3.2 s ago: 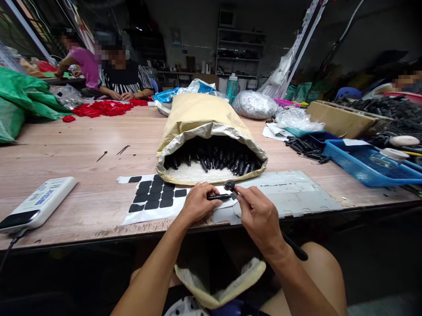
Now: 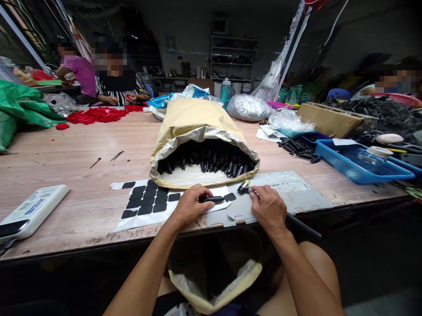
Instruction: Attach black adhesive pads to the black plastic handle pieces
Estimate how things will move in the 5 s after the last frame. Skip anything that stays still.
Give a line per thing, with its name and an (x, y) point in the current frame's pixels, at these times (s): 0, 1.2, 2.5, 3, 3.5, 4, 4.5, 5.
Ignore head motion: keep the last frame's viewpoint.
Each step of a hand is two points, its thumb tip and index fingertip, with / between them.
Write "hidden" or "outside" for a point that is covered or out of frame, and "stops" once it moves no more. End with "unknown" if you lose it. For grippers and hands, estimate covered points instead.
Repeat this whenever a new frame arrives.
small mallet with black handle: (280, 211) (255, 225) (279, 210) (280, 210) (280, 209) (279, 209) (269, 214) (246, 220)
left hand: (213, 203)/(213, 199) (211, 207)/(211, 200) (219, 282)/(222, 282) (231, 256)/(233, 255) unknown
right hand: (255, 194)/(252, 189) (231, 202)/(224, 195) (254, 193)/(250, 187) (254, 193)/(251, 187) (254, 193)/(250, 187) (254, 193)/(250, 187) (247, 192)/(241, 184) (225, 200)/(217, 192)

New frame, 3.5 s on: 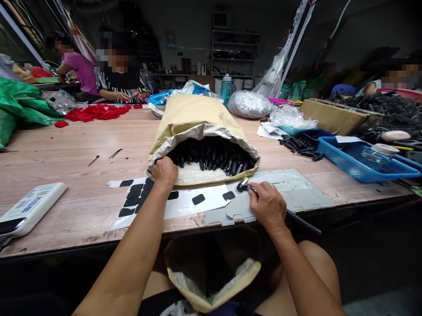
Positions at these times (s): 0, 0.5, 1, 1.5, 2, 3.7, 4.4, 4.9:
small mallet with black handle: (280, 208) (279, 208) (267, 213) (244, 219) (259, 219) (281, 209) stops
right hand: (253, 191)/(250, 185) (253, 191)/(250, 185) (246, 190)/(240, 182) (223, 199)/(215, 191) (235, 197)/(228, 189) (254, 194)/(251, 187) stops

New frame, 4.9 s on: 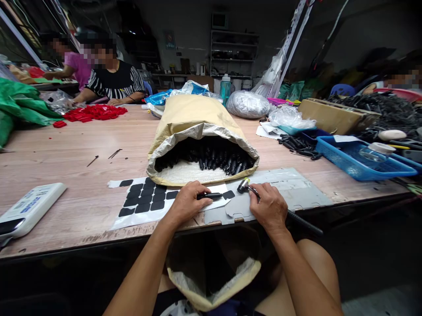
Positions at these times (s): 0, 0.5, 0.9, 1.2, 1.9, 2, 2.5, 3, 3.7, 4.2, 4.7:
small mallet with black handle: (280, 207) (267, 213) (247, 216) (255, 214) (280, 209) (279, 208) (280, 208) (280, 208) (280, 207) (280, 208) (260, 214)
black plastic handle piece: (210, 195) (209, 196) (207, 197) (209, 198) (208, 197) (207, 197) (223, 267) hidden hidden hidden hidden
left hand: (211, 199)/(212, 195) (211, 201)/(210, 197) (211, 202)/(211, 198) (210, 201)/(211, 198) (207, 202)/(208, 196) (208, 202)/(208, 196) (221, 269)/(223, 259) (226, 272)/(228, 263) (201, 170)/(197, 170) (210, 198)/(211, 193) (209, 203)/(212, 195)
right hand: (253, 192)/(251, 186) (245, 189)/(240, 182) (223, 197)/(216, 189) (230, 195)/(224, 186) (254, 191)/(250, 185) (254, 191)/(250, 184) (253, 191)/(250, 184) (254, 191)/(250, 184) (254, 191)/(250, 184) (253, 191)/(251, 185) (237, 190)/(231, 182)

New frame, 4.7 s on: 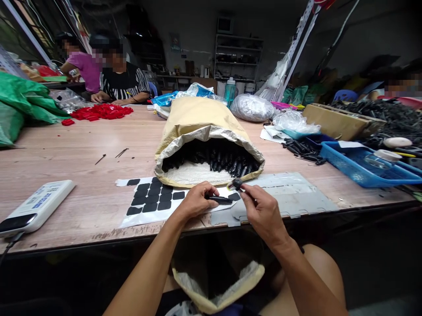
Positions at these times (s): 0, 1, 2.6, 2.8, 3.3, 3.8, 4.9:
small mallet with black handle: (268, 217) (271, 218) (285, 211) (285, 211) (285, 211) (285, 212) (252, 221)
black plastic handle piece: hidden hidden hidden hidden hidden (217, 192) (209, 196)
left hand: (216, 204)/(219, 197) (215, 203)/(219, 197) (232, 268)/(235, 257) (241, 253)/(243, 249) (202, 156)/(201, 152) (215, 190)/(212, 188) (215, 202)/(215, 198)
right hand: (245, 193)/(239, 184) (246, 193)/(240, 185) (258, 193)/(255, 187) (258, 193)/(255, 187) (258, 192)/(255, 186) (257, 192)/(255, 186) (227, 197)/(220, 192)

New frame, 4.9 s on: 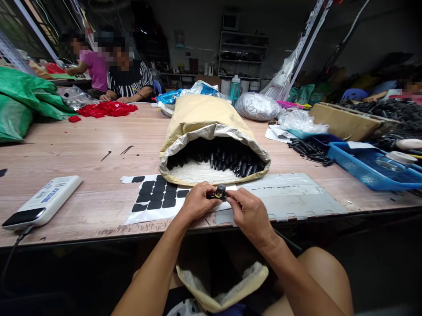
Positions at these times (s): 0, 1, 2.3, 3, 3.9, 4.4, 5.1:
small mallet with black handle: (258, 221) (286, 210) (287, 209) (287, 209) (286, 209) (267, 217) (267, 222)
right hand: (233, 196)/(225, 191) (259, 192)/(255, 187) (259, 191)/(256, 186) (258, 191)/(256, 186) (259, 191)/(256, 186) (243, 194)/(235, 188) (245, 198)/(237, 192)

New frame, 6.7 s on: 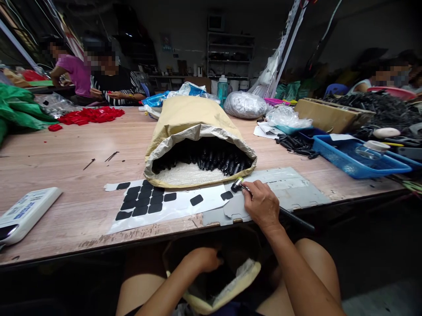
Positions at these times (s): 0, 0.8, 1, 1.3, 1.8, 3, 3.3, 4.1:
small mallet with black handle: (274, 206) (273, 206) (273, 206) (274, 206) (251, 217) (269, 205) stops
black plastic handle piece: hidden hidden (199, 170) (204, 196) (205, 199) (206, 199) (206, 199) hidden
left hand: (229, 272)/(230, 266) (198, 166)/(195, 167) (199, 176)/(195, 179) (205, 201)/(204, 198) (206, 204)/(208, 198) (207, 207)/(208, 197) (210, 204)/(209, 198) (218, 261)/(222, 257)
right hand: (246, 190)/(243, 184) (246, 190)/(244, 185) (246, 190)/(244, 185) (246, 190)/(244, 185) (227, 194)/(220, 188) (243, 192)/(238, 187) stops

